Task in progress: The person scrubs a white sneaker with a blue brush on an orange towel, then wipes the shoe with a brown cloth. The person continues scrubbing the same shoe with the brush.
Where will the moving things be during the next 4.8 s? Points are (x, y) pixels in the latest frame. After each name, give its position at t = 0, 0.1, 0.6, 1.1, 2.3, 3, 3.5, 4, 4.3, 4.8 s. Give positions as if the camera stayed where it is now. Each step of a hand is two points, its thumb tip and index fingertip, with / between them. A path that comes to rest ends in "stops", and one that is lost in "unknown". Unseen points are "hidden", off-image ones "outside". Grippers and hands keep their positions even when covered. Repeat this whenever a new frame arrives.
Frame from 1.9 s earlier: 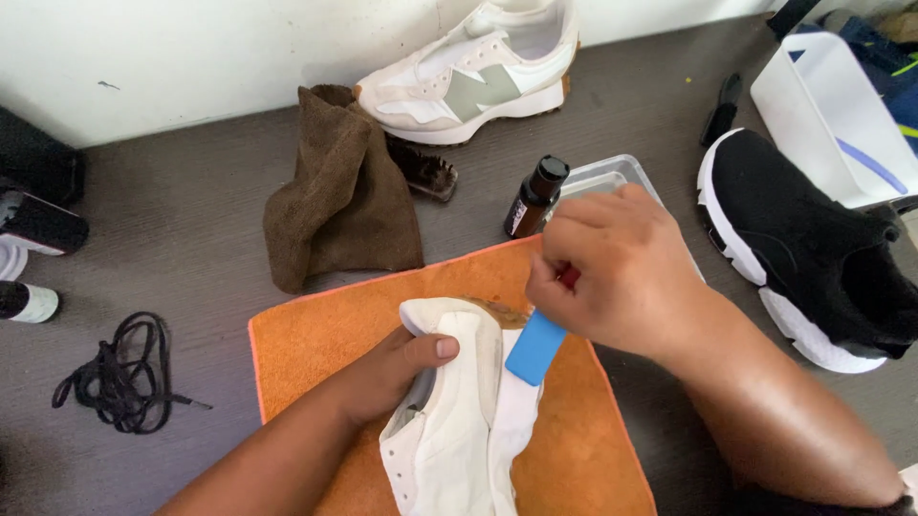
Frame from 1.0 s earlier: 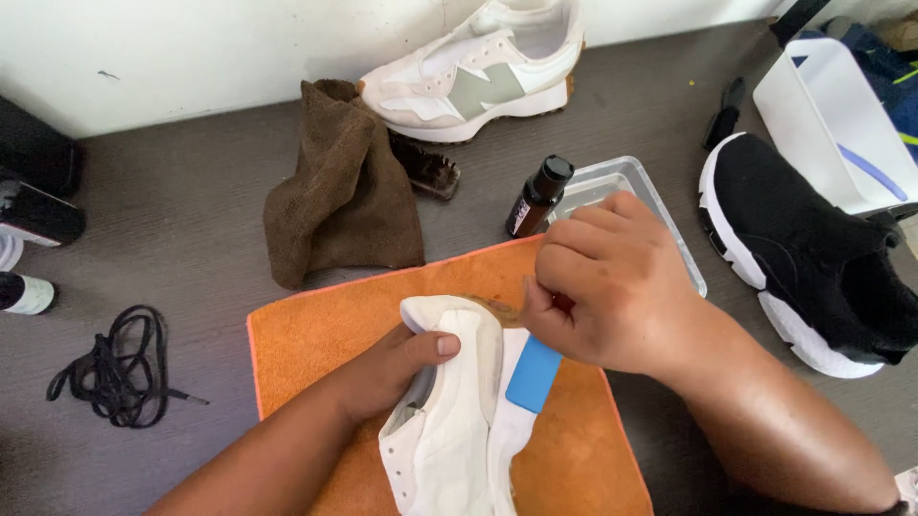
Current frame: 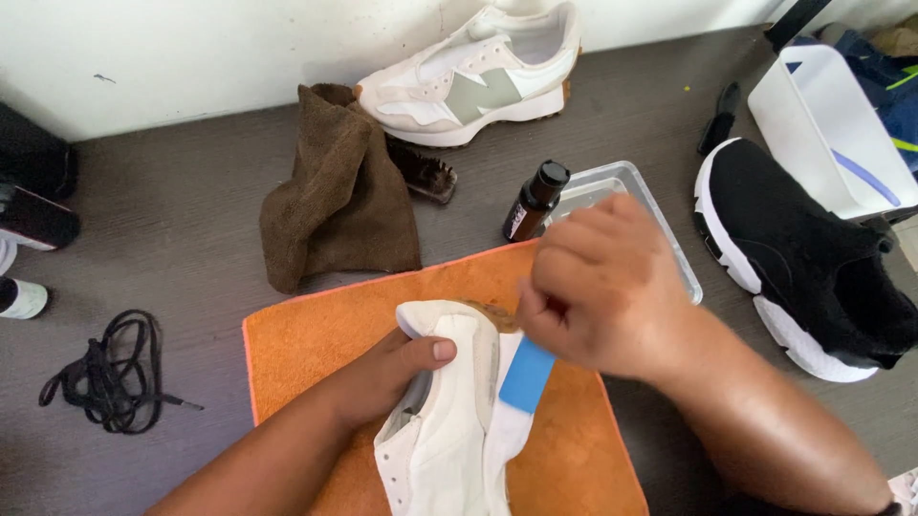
blue and red scrub brush: (532, 363) (511, 421) (506, 453) (503, 460) (533, 371) (509, 475) (516, 448) (522, 417) (504, 487) (510, 471)
right hand: (538, 263)/(566, 296) (487, 330)/(529, 353) (465, 364)/(505, 380) (462, 368)/(505, 385) (535, 268)/(563, 306) (459, 400)/(502, 405) (477, 359)/(519, 377) (493, 324)/(535, 341) (457, 397)/(502, 410) (468, 378)/(507, 393)

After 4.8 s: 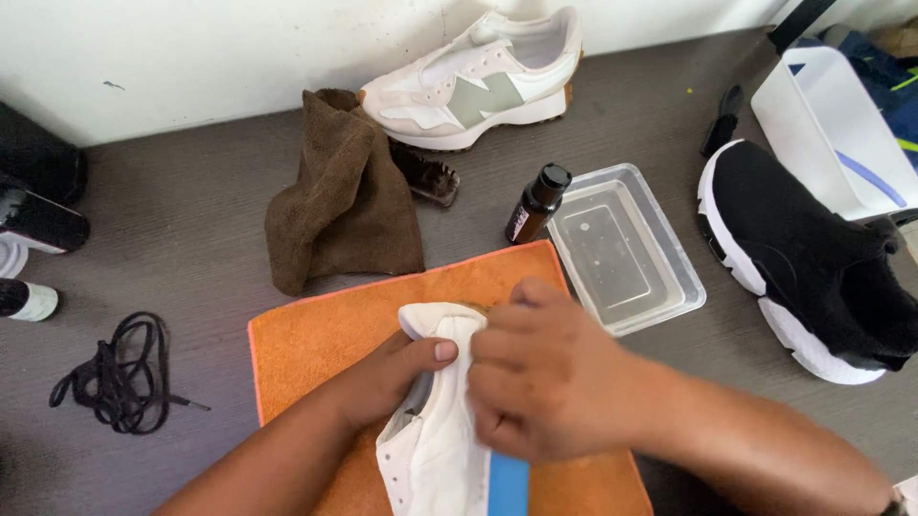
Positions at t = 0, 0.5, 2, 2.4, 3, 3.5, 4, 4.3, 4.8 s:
blue and red scrub brush: (509, 473) (515, 445) (505, 436) (515, 391) (504, 485) (513, 476) (523, 436) (510, 459) (501, 486)
right hand: (467, 380)/(507, 396) (478, 359)/(521, 375) (480, 343)/(515, 363) (502, 290)/(540, 325) (464, 394)/(504, 410) (465, 393)/(506, 401) (490, 343)/(529, 362) (480, 370)/(519, 387) (467, 397)/(511, 414)

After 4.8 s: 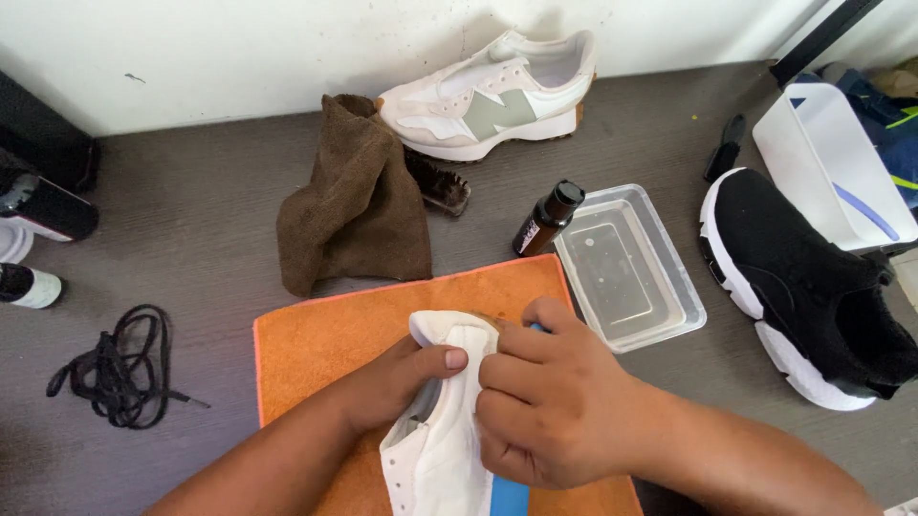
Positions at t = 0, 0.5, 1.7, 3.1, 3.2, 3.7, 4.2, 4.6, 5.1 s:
blue and red scrub brush: (511, 490) (524, 472) (539, 417) (525, 465) (527, 477) (543, 447) (558, 412) (551, 447) (562, 429)
right hand: (480, 401)/(522, 420) (486, 390)/(529, 398) (529, 323)/(558, 349) (493, 378)/(528, 391) (488, 397)/(521, 402) (512, 356)/(546, 375) (538, 320)/(570, 346) (517, 368)/(562, 379) (536, 343)/(578, 362)

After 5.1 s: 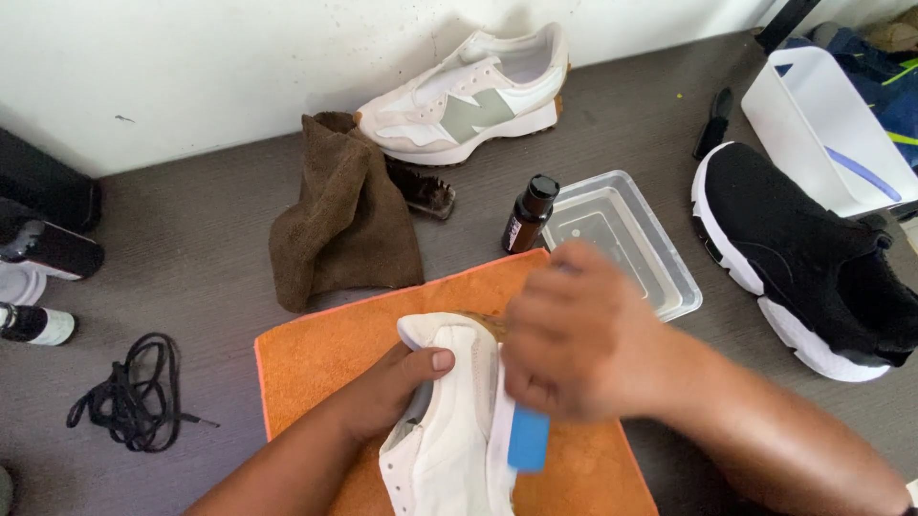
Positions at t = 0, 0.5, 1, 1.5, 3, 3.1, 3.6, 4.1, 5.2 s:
blue and red scrub brush: (531, 427) (532, 395) (528, 398) (518, 420) (504, 488) (515, 449) (516, 432) (525, 405) (512, 499)
right hand: (500, 344)/(546, 360) (515, 301)/(555, 328) (503, 302)/(554, 326) (500, 326)/(530, 352) (458, 409)/(496, 415) (481, 364)/(516, 374) (489, 343)/(527, 357) (518, 302)/(556, 333) (462, 424)/(505, 427)

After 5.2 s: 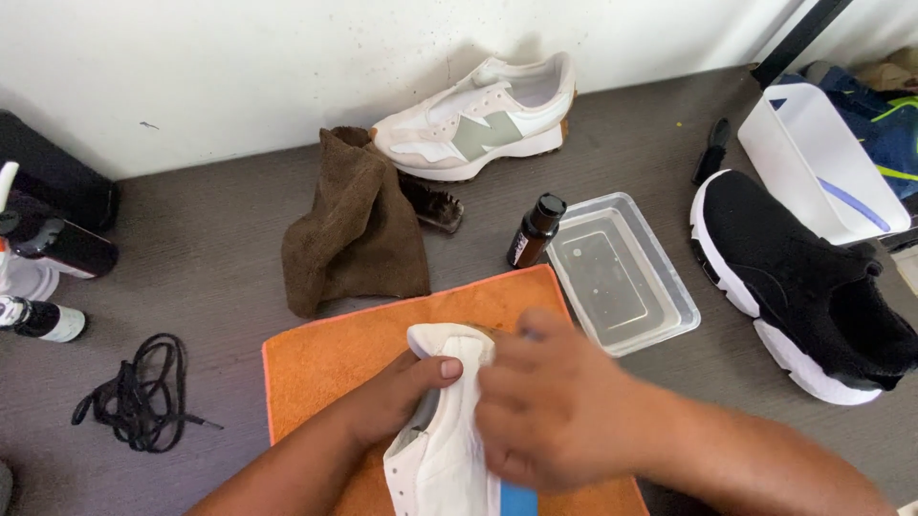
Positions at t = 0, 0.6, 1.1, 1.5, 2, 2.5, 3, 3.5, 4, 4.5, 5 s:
blue and red scrub brush: (519, 496) (533, 472) (535, 464) (534, 490) (530, 477) (540, 434) (546, 376) (538, 376) (514, 410) (511, 451) (500, 481)
right hand: (473, 422)/(513, 428) (489, 390)/(530, 401) (494, 389)/(533, 396) (478, 422)/(523, 425) (488, 392)/(530, 400) (511, 341)/(551, 362) (552, 289)/(571, 317) (541, 288)/(568, 324) (504, 323)/(541, 354) (473, 378)/(510, 394) (467, 393)/(507, 413)

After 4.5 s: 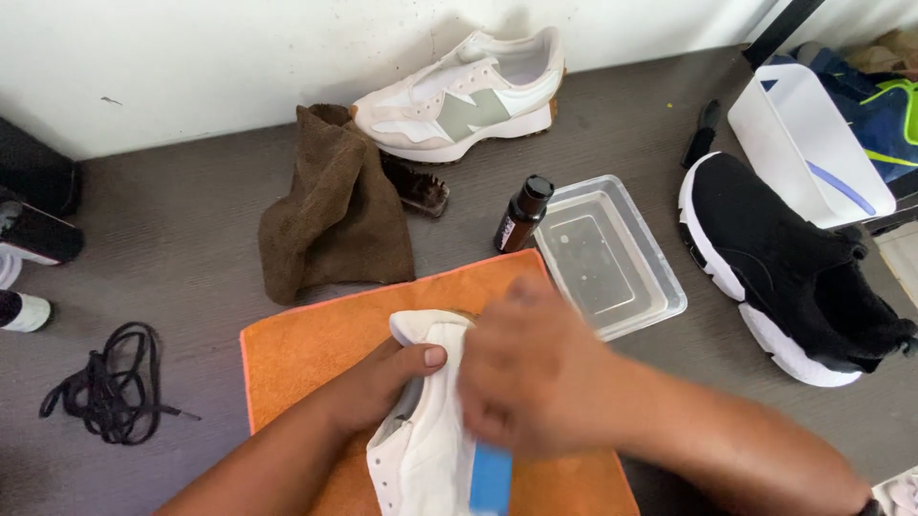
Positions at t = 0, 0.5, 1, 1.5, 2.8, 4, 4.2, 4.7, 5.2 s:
white unlaced sneaker: (436, 431) (430, 435) (446, 438) (402, 433) (395, 436) (395, 449) (383, 454) (384, 468) (349, 453)
blue and red scrub brush: (492, 463) (480, 495) (571, 412) (613, 395) (509, 486) stops
brown cloth: (336, 214) (336, 214) (336, 214) (336, 214) (336, 214) (359, 315) (334, 317) (361, 348) (375, 446)
left hand: (442, 352)/(473, 344) (440, 355)/(474, 341) (438, 335)/(474, 349) (408, 293)/(450, 283) (348, 323)/(395, 311) (355, 329)/(397, 315) (358, 340)/(401, 312) (358, 342)/(363, 345) (333, 319)/(369, 334)
right hand: (456, 377)/(495, 392) (450, 393)/(492, 412) (588, 293)/(618, 332) (631, 385)/(633, 367) (319, 207)/(408, 197) (426, 317)/(355, 292) (409, 349)/(356, 329) (405, 471)/(369, 435) (453, 461)/(408, 494)

